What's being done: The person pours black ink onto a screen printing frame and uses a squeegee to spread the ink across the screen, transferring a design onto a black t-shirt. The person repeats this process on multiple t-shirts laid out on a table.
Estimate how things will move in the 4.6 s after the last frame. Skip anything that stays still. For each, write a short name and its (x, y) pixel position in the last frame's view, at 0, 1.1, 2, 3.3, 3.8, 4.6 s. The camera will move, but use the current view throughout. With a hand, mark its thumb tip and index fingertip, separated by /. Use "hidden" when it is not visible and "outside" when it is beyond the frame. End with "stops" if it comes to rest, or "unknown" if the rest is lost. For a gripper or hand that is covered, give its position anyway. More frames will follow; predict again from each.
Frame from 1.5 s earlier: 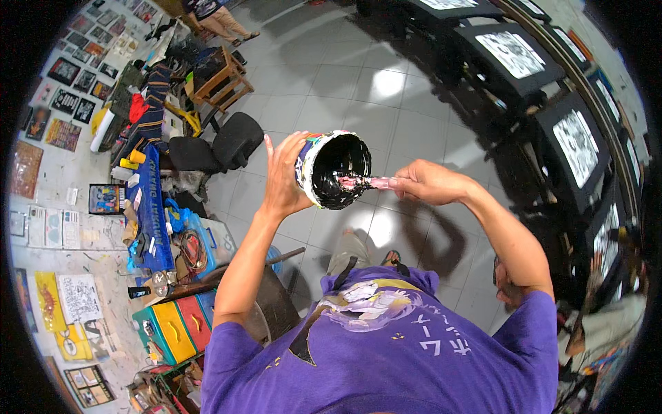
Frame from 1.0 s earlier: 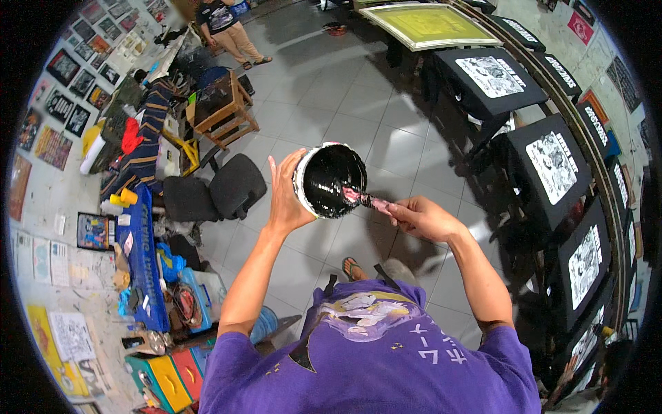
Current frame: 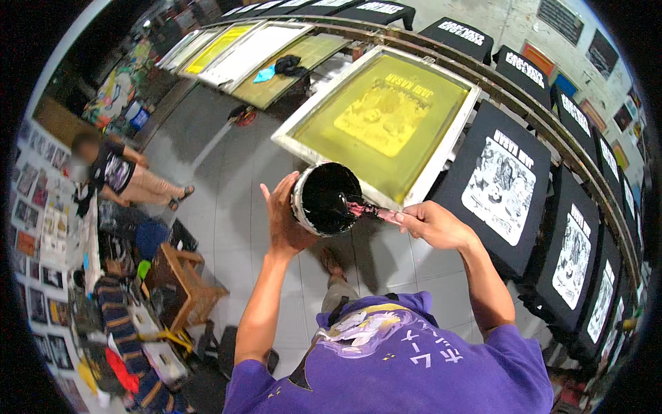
white tub of black ink: (327, 200) (380, 51) (375, 56) (391, 68) (392, 68) (394, 63)
pink-handled spatula: (372, 211) (412, 66) (411, 90) (421, 80) (405, 85) (441, 93)
left hand: (330, 220)/(303, 177) (371, 66)/(371, 34) (363, 64)/(369, 40) (380, 78)/(387, 50) (378, 79)/(390, 48) (383, 74)/(390, 46)
right hand: (398, 217)/(404, 232) (426, 75)/(427, 91) (430, 105)/(434, 106) (434, 88)/(442, 95) (409, 87)/(414, 101) (450, 103)/(451, 114)

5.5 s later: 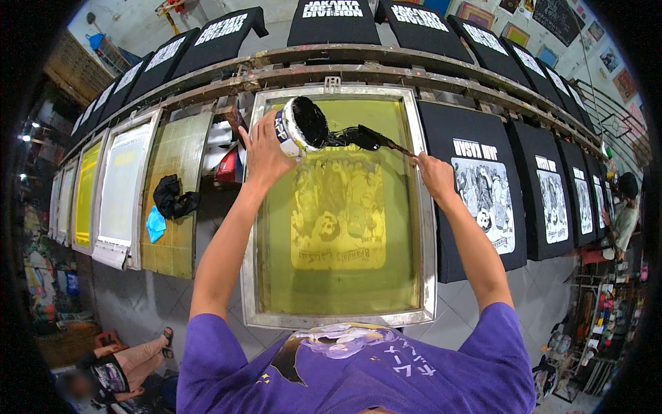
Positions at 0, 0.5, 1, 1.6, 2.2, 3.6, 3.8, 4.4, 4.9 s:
white tub of black ink: (301, 126) (275, 173) (256, 234) (259, 261) (270, 262) (378, 275) (445, 327) (512, 351) (561, 347)
pink-handled spatula: (387, 143) (395, 150) (370, 157) (305, 154) (366, 154) (420, 306) (477, 335) (525, 352) (563, 357)
left hand: (297, 154)/(274, 109) (294, 200)/(246, 170) (290, 256)/(242, 228) (289, 282)/(238, 262) (296, 285)/(246, 260) (380, 295)/(361, 261) (441, 348)/(442, 315) (500, 371)/(512, 346) (550, 361)/(563, 342)
right hand: (416, 160)/(423, 162) (415, 172)/(422, 180) (379, 190)/(380, 184) (323, 184)/(322, 171) (381, 177)/(381, 162) (450, 308)/(443, 295) (543, 346)/(546, 320) (421, 376)/(411, 381) (472, 374)/(461, 372)

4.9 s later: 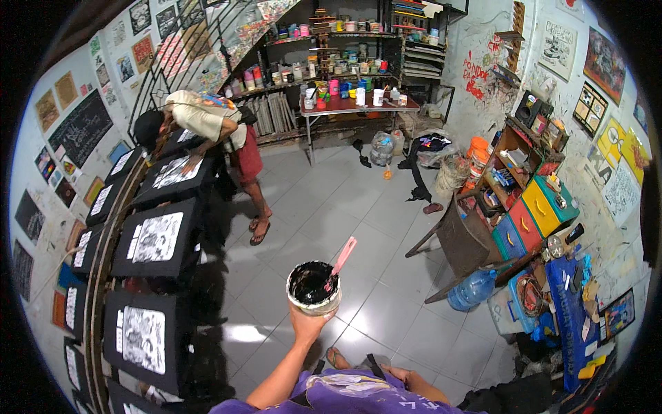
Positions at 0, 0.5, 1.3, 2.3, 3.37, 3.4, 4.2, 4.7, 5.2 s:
white tub of black ink: (313, 288) (340, 171) (338, 110) (339, 93) (338, 99) stops
pink-handled spatula: (338, 265) (358, 148) (348, 94) (345, 82) (343, 88) stops
left hand: (338, 310)/(305, 284) (351, 203)/(326, 187) (344, 128)/(327, 122) (344, 108)/(332, 107) (342, 117)/(329, 112) (341, 119)/(328, 114) (364, 144)/(359, 142) (372, 140)/(368, 138) (383, 136)/(381, 135)
right hand: (380, 370)/(378, 382) (389, 287)/(385, 302) (377, 196)/(383, 208) (386, 157)/(387, 167) (384, 156)/(386, 165) (384, 157)/(386, 166) (400, 175)/(403, 178) (403, 158)/(404, 169) (411, 166)/(410, 174)

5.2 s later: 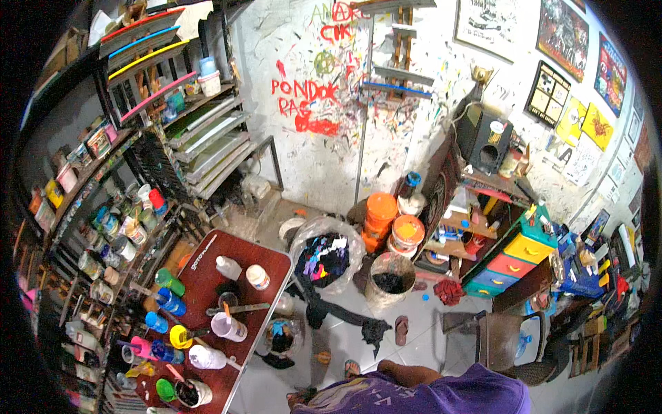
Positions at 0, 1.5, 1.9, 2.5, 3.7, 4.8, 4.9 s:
aluminium-handled squeegee: hidden (65, 304) (67, 304) (95, 338) outside hidden hidden
left hand: (303, 366)/(289, 358) outside outside outside outside unknown
right hand: (389, 367)/(397, 374) (88, 292)/(79, 279) (79, 282)/(78, 281) (130, 328)/(139, 328) outside unknown

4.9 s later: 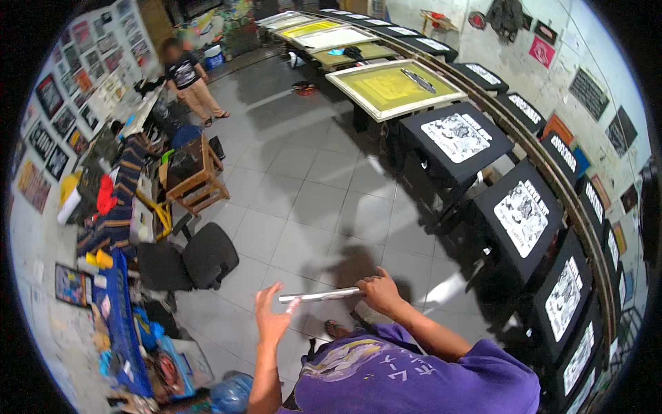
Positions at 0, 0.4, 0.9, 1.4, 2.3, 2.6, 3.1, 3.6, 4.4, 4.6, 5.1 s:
aluminium-handled squeegee: (324, 295) (309, 222) (297, 136) (332, 88) (389, 73) (371, 74) (423, 76) (428, 82) (359, 97) (362, 96) (371, 97)
left hand: (299, 303)/(281, 283) (292, 224)/(292, 203) (275, 134)/(279, 127) (307, 67)/(308, 58) (334, 59)/(336, 55) (351, 67)/(363, 58) (406, 67)/(411, 66) (414, 75)/(416, 71) (343, 85)/(354, 82) (341, 84)/(354, 81) (355, 84)/(363, 82)
right hand: (365, 296)/(360, 288) (336, 220)/(334, 215) (325, 133)/(326, 132) (351, 97)/(353, 88) (391, 75)/(396, 71) (386, 79)/(387, 73) (439, 85)/(439, 83) (444, 92)/(443, 91) (373, 100)/(376, 97) (374, 100)/(377, 97) (384, 101)/(388, 98)

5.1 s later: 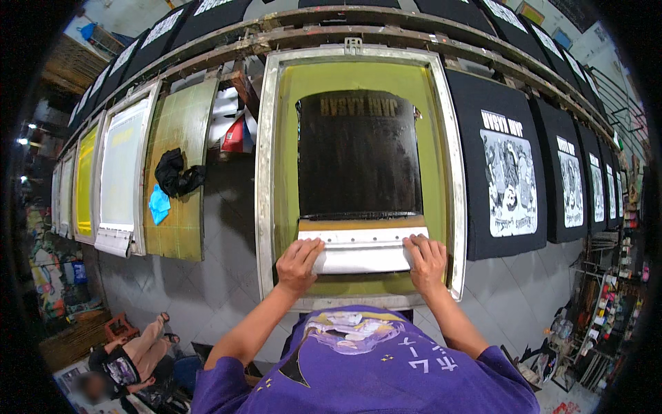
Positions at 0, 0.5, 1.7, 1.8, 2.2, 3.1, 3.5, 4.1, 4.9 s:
aluminium-handled squeegee: (362, 246) (359, 102) (363, 193) (361, 163) (359, 88) (361, 288) (365, 279) (384, 293) (459, 350)
metal screen printing frame with yellow-green stencil mesh: (359, 172) (359, 172) (359, 172) (359, 172) (359, 172) (359, 172) (363, 181) (387, 174) (518, 292)
left hand: (311, 257)/(321, 243) (314, 115)/(313, 101) (311, 202)/(324, 189) (314, 174)/(324, 160) (312, 103)/(310, 85) (309, 299)/(291, 275) (259, 268)/(262, 274) (283, 256)/(277, 250) (464, 294)/(453, 278)
right hand: (412, 252)/(409, 238) (411, 109)/(404, 101) (414, 197)/(408, 185) (413, 167)/(406, 156) (415, 100)/(407, 88) (420, 303)/(422, 279) (462, 256)/(467, 255) (497, 245)/(487, 245) (525, 365)/(516, 364)

